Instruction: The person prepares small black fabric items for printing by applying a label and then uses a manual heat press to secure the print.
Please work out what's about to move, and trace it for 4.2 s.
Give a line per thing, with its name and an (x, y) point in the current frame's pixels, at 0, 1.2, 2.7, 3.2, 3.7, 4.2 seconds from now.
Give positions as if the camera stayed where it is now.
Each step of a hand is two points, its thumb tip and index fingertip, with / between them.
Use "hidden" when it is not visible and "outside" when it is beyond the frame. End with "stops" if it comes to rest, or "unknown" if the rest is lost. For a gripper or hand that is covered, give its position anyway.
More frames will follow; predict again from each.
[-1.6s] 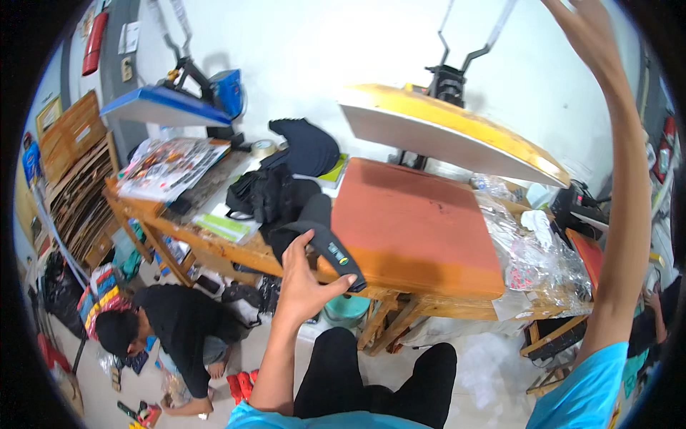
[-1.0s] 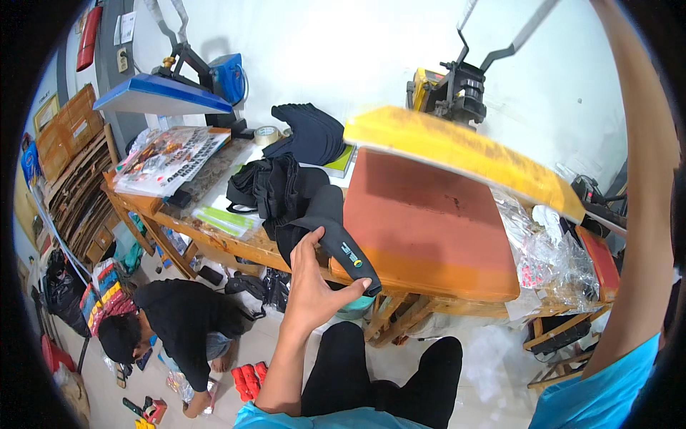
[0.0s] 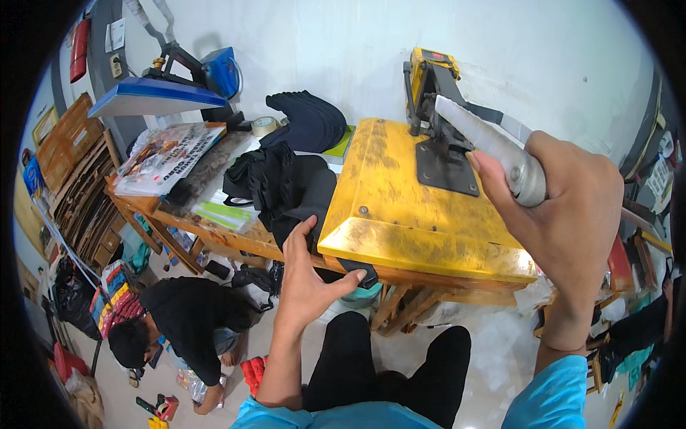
yellow heat press lid with lever handle: (429, 196) (465, 187) (471, 202) (471, 204) (474, 203) (426, 199)
black visor with green and white logo: (325, 234) hidden hidden hidden hidden (331, 258)
left hand: (360, 276)/(309, 222) (519, 211)/(508, 200) (488, 199)/(495, 181) (494, 200)/(497, 185) (497, 201)/(499, 186) (361, 312)/(342, 300)
right hand: (481, 162)/(535, 177) (451, 235)/(458, 237) (434, 217)/(443, 222) (434, 220)/(441, 224) (437, 217)/(442, 222) (447, 216)/(472, 229)

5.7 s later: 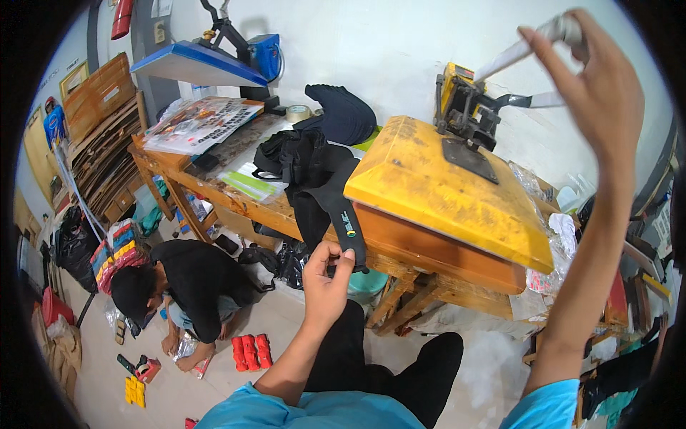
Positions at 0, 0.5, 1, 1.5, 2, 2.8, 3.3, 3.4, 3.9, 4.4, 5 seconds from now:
yellow heat press lid with lever handle: (450, 188) (472, 171) (509, 143) stops
black visor with green and white logo: (338, 214) (297, 249) (262, 324) (278, 346) (270, 352) (247, 367) outside outside outside hidden hidden
left hand: (353, 252)/(350, 254) (267, 273)/(292, 257) (227, 327)/(254, 313) (237, 354)/(263, 351) (259, 356)/(274, 356) (245, 368)/(252, 369) outside outside outside (247, 337)/(242, 325) (330, 148)/(322, 136)

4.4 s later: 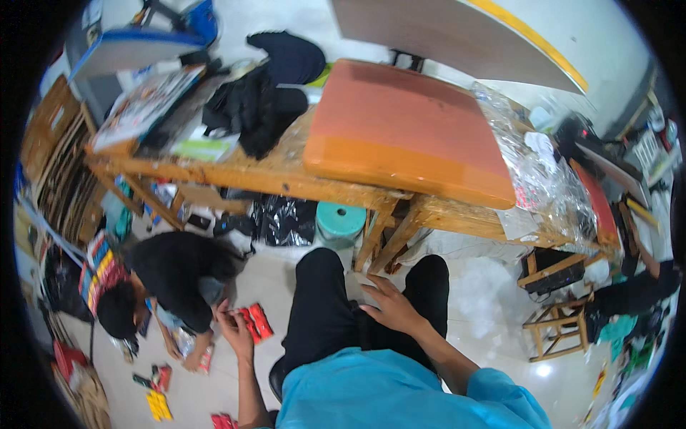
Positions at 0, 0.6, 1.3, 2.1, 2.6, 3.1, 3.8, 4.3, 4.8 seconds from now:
black fabric visor: hidden hidden (283, 55) (325, 257) (343, 271) (352, 288) (351, 206) (357, 199) (347, 193)
left hand: (236, 312)/(227, 301) (278, 91)/(268, 81) (253, 38)/(248, 34) (278, 313)/(265, 301) (311, 315)/(318, 282) (313, 304)/(317, 276) (296, 126)/(300, 121) (334, 159)/(317, 123) (334, 165)/(315, 122)
right hand: (364, 309)/(363, 287) (416, 321)/(422, 307) (413, 321)/(417, 312) (357, 277)/(351, 261) (383, 288)/(379, 280) (396, 309)/(392, 299) (386, 272)/(384, 261) (392, 250)/(392, 246) (387, 236)/(401, 204)

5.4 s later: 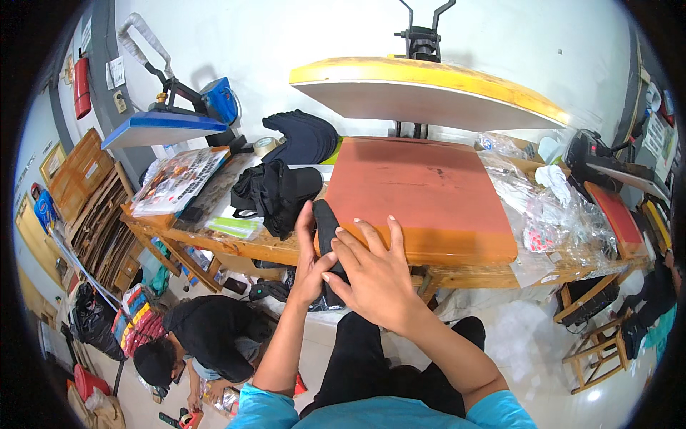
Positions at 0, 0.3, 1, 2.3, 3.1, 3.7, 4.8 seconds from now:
black fabric visor: (328, 238) (328, 236) (327, 236) (325, 240) (329, 247) (332, 231) (336, 269)
left hand: (333, 248)/(313, 205) (328, 244)/(322, 213) (330, 241)/(325, 209) (327, 236)/(327, 200) (341, 251)/(326, 194) (353, 248)/(323, 193) (332, 247)/(325, 197)
right hand: (330, 275)/(338, 243) (330, 272)/(338, 241) (325, 270)/(338, 231) (326, 275)/(331, 241) (338, 274)/(340, 243) (326, 269)/(334, 227) (329, 265)/(328, 235)

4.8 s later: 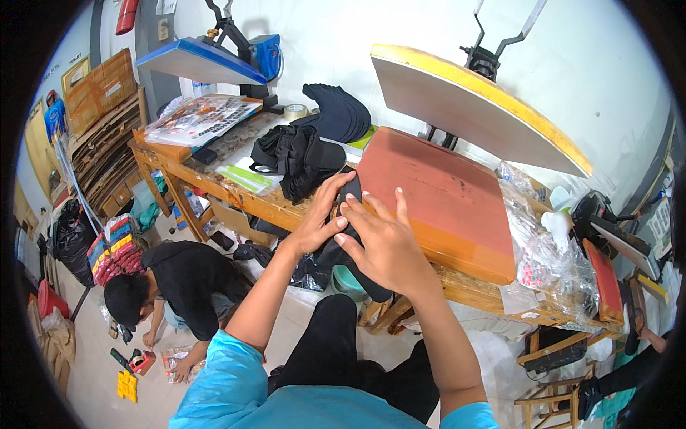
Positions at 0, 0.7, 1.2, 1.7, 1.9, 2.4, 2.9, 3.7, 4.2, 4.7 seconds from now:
black fabric visor: (345, 245) (354, 245) (354, 245) (356, 248) (355, 247) (347, 246) (342, 247) (363, 245) stops
left hand: (348, 222)/(350, 173) (355, 226)/(340, 174) (350, 218)/(338, 174) (360, 223)/(348, 179) (361, 223)/(347, 178) (347, 221)/(331, 175) (341, 219)/(328, 172) (363, 229)/(348, 176) (360, 229)/(343, 175) (359, 229)/(340, 175)
right hand: (343, 238)/(348, 209) (365, 228)/(354, 204) (365, 230)/(355, 204) (366, 229)/(356, 205) (376, 234)/(366, 212) (482, 327)/(490, 316) (556, 291)/(558, 287) (543, 276)/(544, 273) (549, 265)/(544, 262) (551, 261)/(549, 260)

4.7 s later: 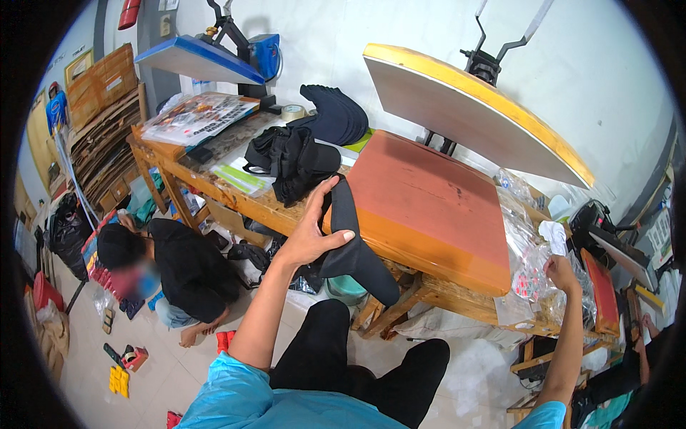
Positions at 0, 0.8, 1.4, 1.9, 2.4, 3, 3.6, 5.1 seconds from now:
small red and green transfer label: hidden (465, 235) (366, 208) (358, 213) (370, 199) (351, 210) stops
right hand: (549, 272)/(547, 270) (480, 238)/(479, 236) (372, 193)/(374, 195) (369, 198)/(377, 202) (375, 182)/(383, 190) (375, 206)/(362, 182) (370, 193)/(350, 172) (371, 197)/(351, 176)

